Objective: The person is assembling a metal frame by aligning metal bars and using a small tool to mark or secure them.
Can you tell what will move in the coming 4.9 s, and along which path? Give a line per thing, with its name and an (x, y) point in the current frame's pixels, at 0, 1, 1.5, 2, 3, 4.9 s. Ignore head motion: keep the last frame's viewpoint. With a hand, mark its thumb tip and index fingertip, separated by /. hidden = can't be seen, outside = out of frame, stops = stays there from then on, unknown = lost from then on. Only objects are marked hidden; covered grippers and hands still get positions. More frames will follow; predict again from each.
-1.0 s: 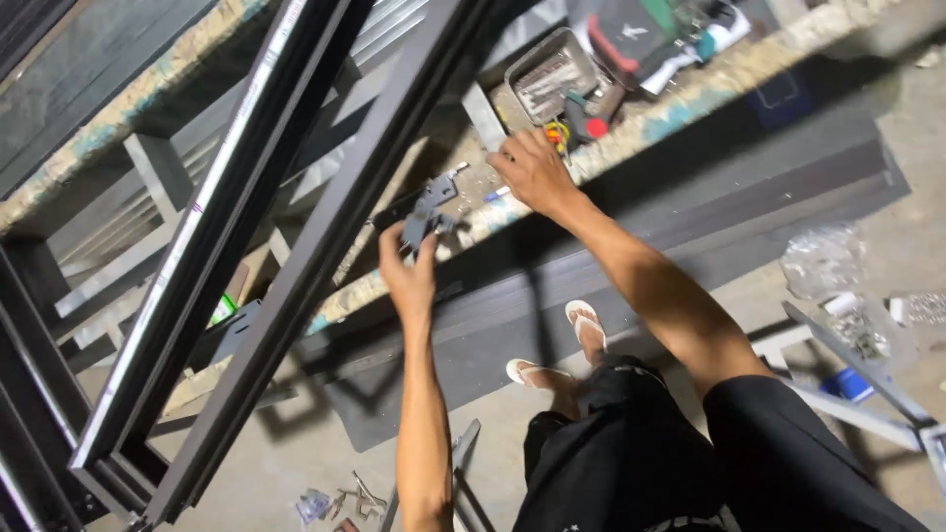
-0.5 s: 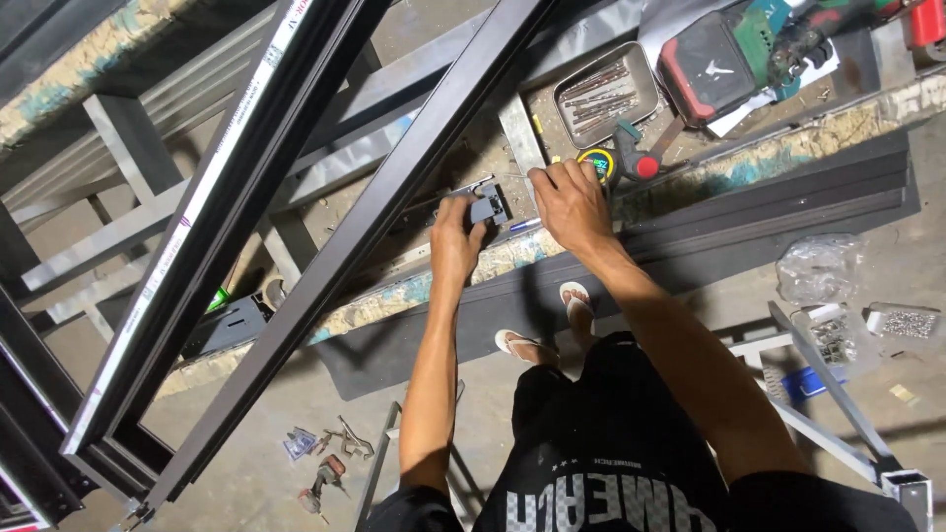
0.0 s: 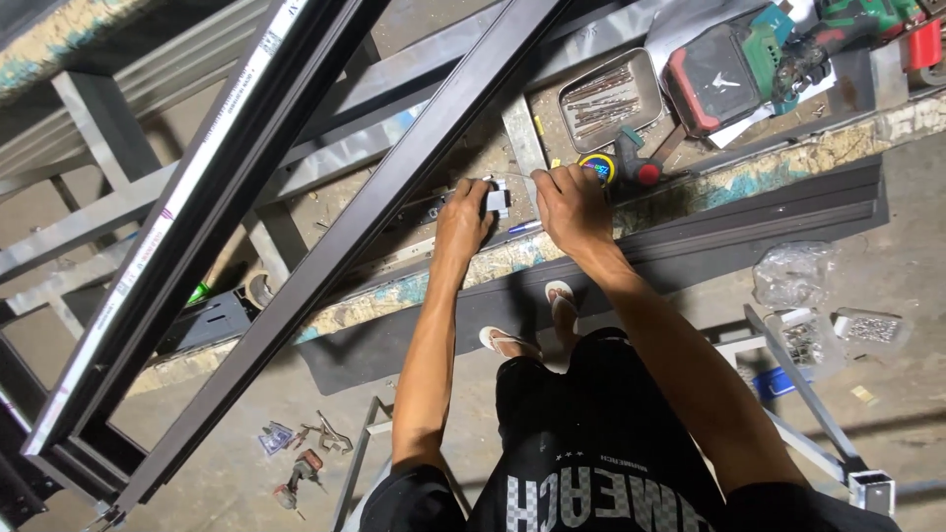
thin screwdriver: hidden (533, 180) (539, 176) (552, 113) hidden hidden
small gray hardware piece: hidden (448, 338) (463, 411) (455, 488) outside hidden
left hand: (489, 216)/(489, 192) (457, 329)/(450, 322) (467, 399)/(460, 391) (457, 482)/(450, 469) outside unknown
right hand: (542, 182)/(537, 179) (539, 183)/(535, 180) (546, 175)/(533, 162) (581, 108)/(556, 97) (476, 374)/(469, 363) (598, 507)/(605, 502)

